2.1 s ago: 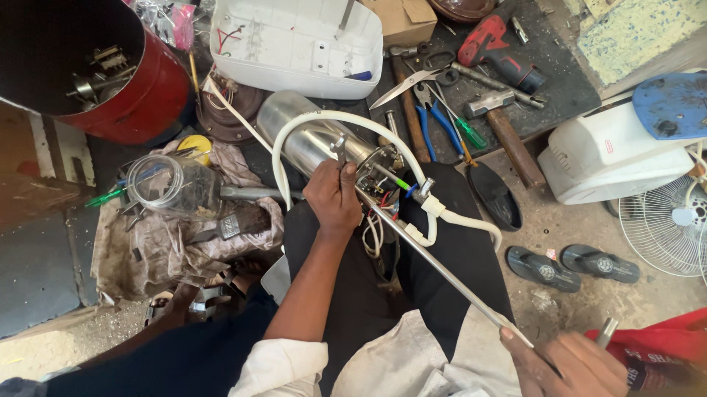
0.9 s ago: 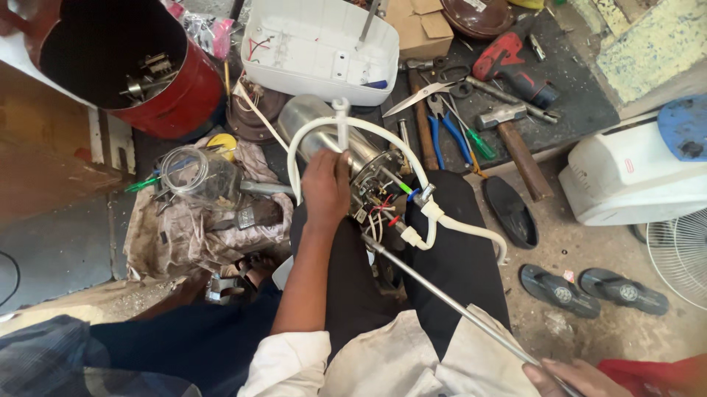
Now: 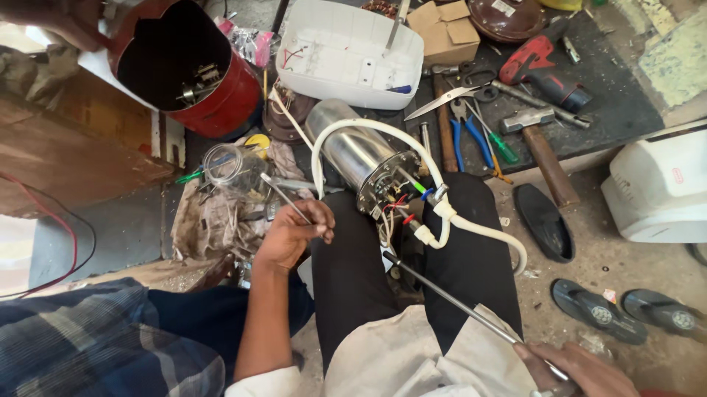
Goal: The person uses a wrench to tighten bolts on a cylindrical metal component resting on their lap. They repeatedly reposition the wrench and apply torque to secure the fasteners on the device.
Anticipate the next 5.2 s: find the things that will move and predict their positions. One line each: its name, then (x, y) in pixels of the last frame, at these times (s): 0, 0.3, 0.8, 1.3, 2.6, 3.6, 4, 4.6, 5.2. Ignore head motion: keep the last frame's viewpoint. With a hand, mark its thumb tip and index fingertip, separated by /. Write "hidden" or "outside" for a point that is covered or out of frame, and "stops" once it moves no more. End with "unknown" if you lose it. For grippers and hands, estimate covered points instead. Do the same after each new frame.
steel cylinder with white hoses: (359, 154) (360, 153) (344, 161) (355, 158) stops
long T-handle socket wrench: (481, 320) (490, 345) (496, 338) (501, 344) (521, 295) (498, 294) (479, 287) (495, 281) (495, 276)
small steel spanner: (289, 202) (352, 189) (372, 150) (390, 157) (347, 158) (342, 167) (347, 166) (354, 166) (356, 167)
left hand: (327, 223)/(325, 217) (366, 202)/(353, 198) (362, 175)/(353, 167) (375, 182)/(367, 174) (366, 160)/(376, 167) (376, 172)/(374, 175) (377, 172)/(374, 176) (380, 170)/(375, 173) (382, 170)/(378, 173)
right hand: (536, 355)/(537, 342) (543, 350)/(545, 337) (575, 369)/(562, 329) (584, 362)/(578, 324) (619, 359)/(628, 363) (564, 369)/(580, 358) (536, 368)/(543, 360) (598, 360)/(612, 323) (597, 334)/(602, 324)

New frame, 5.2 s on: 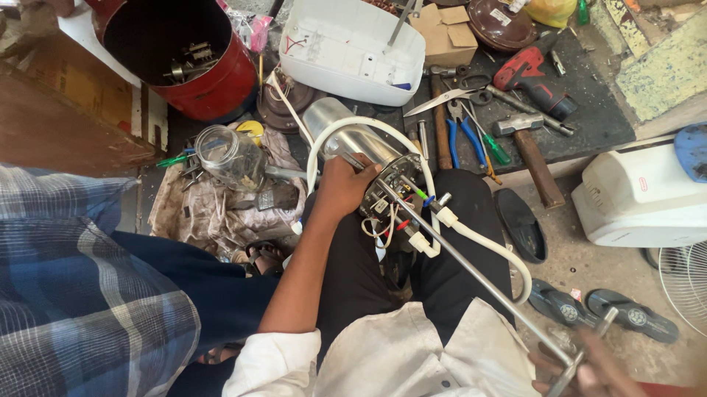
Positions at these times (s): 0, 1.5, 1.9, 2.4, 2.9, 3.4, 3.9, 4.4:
long T-handle socket wrench: (477, 275) (470, 274) (465, 270) (450, 278) (456, 272) (456, 275) (458, 276) (478, 279)
small steel spanner: (352, 161) (358, 164) (352, 174) (345, 182) (349, 180) (350, 177) (350, 174) (355, 162)
left hand: (379, 165)/(373, 168) (388, 155)/(375, 178) (375, 161)/(376, 175) (374, 167)/(375, 178) (375, 166)/(371, 183) (376, 163)/(375, 178) (375, 164)/(371, 179) (372, 155)/(375, 159)
right hand: (571, 327)/(572, 319) (512, 314)/(524, 281) (505, 311)/(515, 284) (490, 312)/(499, 287) (507, 308)/(514, 287) (495, 317)/(499, 299) (512, 335)/(496, 318) (529, 353)/(520, 315)

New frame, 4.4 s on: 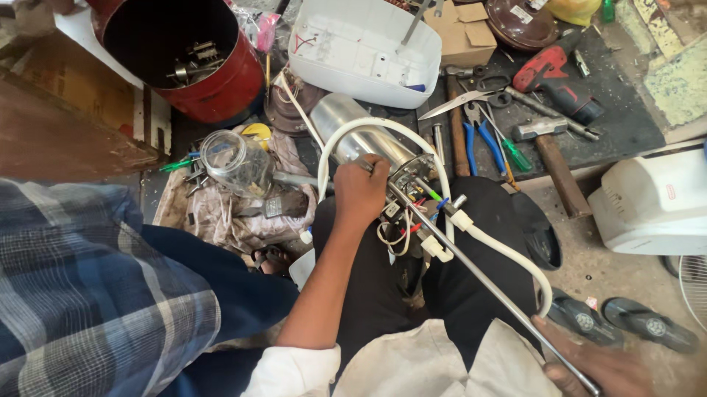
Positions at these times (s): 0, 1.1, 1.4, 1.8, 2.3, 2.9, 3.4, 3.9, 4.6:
long T-handle socket wrench: (492, 288) (485, 276) (488, 291) (487, 303) (498, 302) (484, 292) (481, 292) (485, 280) (480, 283)
right hand: (546, 366)/(537, 326) (556, 334)/(542, 340) (543, 383)/(544, 361) (543, 382)/(552, 362) (555, 380)/(567, 366) (544, 363)/(539, 347) (531, 352)/(539, 333) (540, 347)/(538, 333) (535, 353)/(534, 337)

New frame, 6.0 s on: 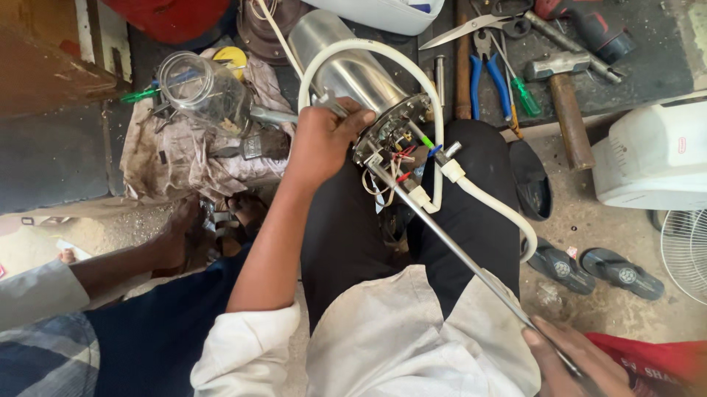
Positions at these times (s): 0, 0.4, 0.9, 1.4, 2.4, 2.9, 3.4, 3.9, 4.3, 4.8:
steel cylinder with white hoses: (356, 77) (356, 83) (356, 83) (356, 83) (357, 84) (353, 82) (355, 83) (352, 83) (347, 89) (348, 89)
long T-handle socket wrench: (473, 267) (460, 259) (456, 257) (450, 260) (453, 245) (449, 232) (461, 239) (461, 235) (471, 220) (480, 222)
small steel spanner: (336, 108) (305, 117) (308, 135) (310, 145) (331, 153) (326, 144) (343, 146) (350, 123) (389, 58) (319, 138)
left hand: (369, 115)/(363, 121) (318, 109)/(325, 101) (318, 130)/(331, 130) (314, 122)/(332, 145) (366, 143)/(354, 139) (360, 136)/(355, 134) (371, 137)/(359, 129) (371, 126)/(357, 126) (382, 110)/(367, 100) (355, 126)/(365, 119)
right hand: (530, 335)/(532, 323) (504, 316)/(518, 311) (500, 315)/(514, 305) (496, 325)/(501, 298) (537, 319)/(559, 279) (530, 331)/(539, 276) (541, 295)/(525, 278) (542, 281)/(519, 272) (554, 286)/(560, 256) (625, 296)/(560, 263)

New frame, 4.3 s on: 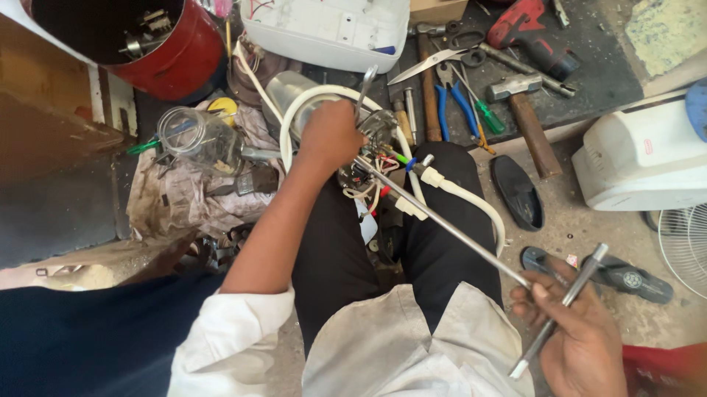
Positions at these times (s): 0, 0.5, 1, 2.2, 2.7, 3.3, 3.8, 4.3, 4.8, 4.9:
long T-handle socket wrench: (458, 234) (468, 235) (471, 245) (477, 252) (480, 260) (483, 252) (472, 263) (477, 270) (455, 271) (459, 262)
small steel spanner: (363, 94) (306, 169) (296, 162) (307, 190) stops
left hand: (363, 139)/(349, 131) (337, 156)/(347, 149) (338, 161)/(335, 151) (338, 170)/(341, 163) (341, 168)/(343, 163) (328, 169)/(341, 161) (331, 168)/(341, 161) (334, 167)/(345, 160) (324, 167)/(341, 164) (323, 168)/(339, 164)
right hand: (544, 290)/(549, 261) (613, 294)/(549, 268) (606, 303)/(594, 278) (587, 359)/(573, 316) (590, 329)/(585, 311) (577, 327)/(625, 290) (535, 324)/(549, 283) (560, 327)/(583, 285) (541, 342)/(584, 287) (534, 344)/(578, 290)

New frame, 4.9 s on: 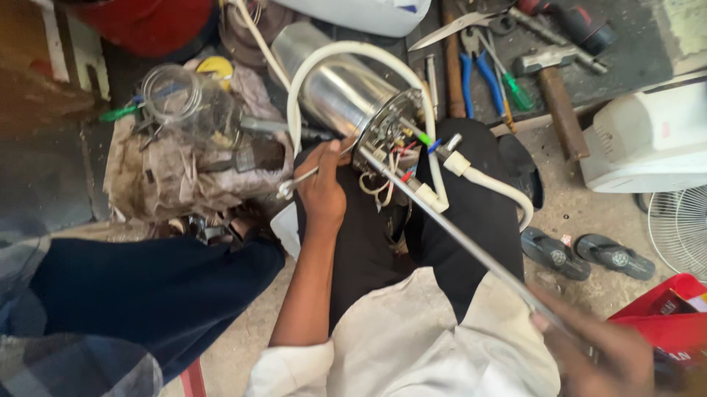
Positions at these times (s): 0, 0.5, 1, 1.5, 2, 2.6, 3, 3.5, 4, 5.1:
long T-handle socket wrench: (470, 246) (470, 253) (460, 246) (515, 234) (498, 225) (481, 246) (467, 245) (478, 252) (472, 241) (479, 235)
small steel spanner: (312, 173) (314, 164) (314, 156) (328, 120) (329, 136) (324, 141) (318, 160) stops
left hand: (333, 144)/(349, 140) (336, 134)/(353, 132) (339, 125)/(353, 126) (359, 99)/(367, 119) (353, 113)/(362, 112) (347, 121)/(361, 119) (346, 136)/(358, 132) (342, 132)/(357, 137) (341, 132)/(355, 135) (338, 136)/(344, 120)
right hand: (546, 329)/(593, 276) (536, 339)/(627, 283) (563, 340)/(586, 286) (665, 327)/(675, 279) (590, 310)/(599, 270) (559, 323)/(557, 297) (518, 324)/(523, 283) (534, 312)/(541, 286) (549, 293)/(542, 281) (574, 290)/(537, 268)

